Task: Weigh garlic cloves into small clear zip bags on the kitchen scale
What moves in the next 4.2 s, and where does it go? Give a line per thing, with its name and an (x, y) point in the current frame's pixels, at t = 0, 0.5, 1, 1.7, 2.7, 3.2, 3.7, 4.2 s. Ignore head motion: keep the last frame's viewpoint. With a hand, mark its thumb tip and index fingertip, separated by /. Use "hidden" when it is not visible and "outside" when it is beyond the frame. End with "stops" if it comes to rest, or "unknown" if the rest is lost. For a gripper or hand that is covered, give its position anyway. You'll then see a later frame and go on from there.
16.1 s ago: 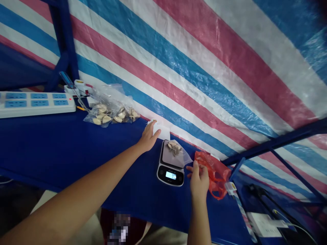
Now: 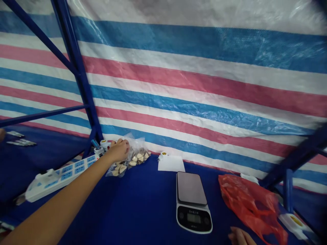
small clear zip bag: (119, 167) (136, 160) (206, 238) outside outside outside (268, 241) (256, 232)
red plastic carrier bag: (250, 203) (250, 203) (250, 203) (250, 203) (252, 207) outside outside outside
left hand: (128, 152)/(128, 153) (138, 147)/(138, 148) (201, 202)/(203, 203) (231, 211)/(233, 211) (263, 209)/(262, 206) (275, 222)/(270, 229) (247, 207)/(255, 209) (241, 223)/(233, 216)

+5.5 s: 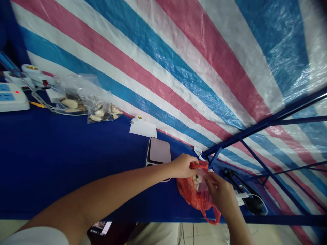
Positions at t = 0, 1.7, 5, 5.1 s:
small clear zip bag: (201, 181) (236, 208) (115, 184) (116, 185)
red plastic carrier bag: (196, 190) (206, 182) stops
left hand: (200, 173)/(199, 168) (216, 216)/(214, 192) (106, 176)/(102, 176) (101, 178)/(99, 176)
right hand: (207, 176)/(206, 176) (251, 210)/(250, 209) (181, 209)/(177, 213) (178, 205)/(175, 212)

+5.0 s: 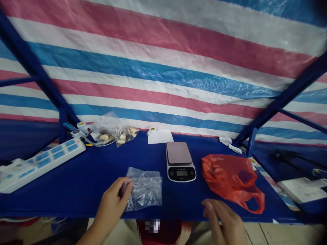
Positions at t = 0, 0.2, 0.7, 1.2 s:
left hand: (135, 184)/(133, 184) (132, 186)/(131, 184) (130, 184)/(129, 183) (128, 184)/(129, 184)
right hand: (206, 206)/(204, 210) (207, 202)/(206, 209) (207, 201)/(207, 205) (206, 201)/(206, 203)

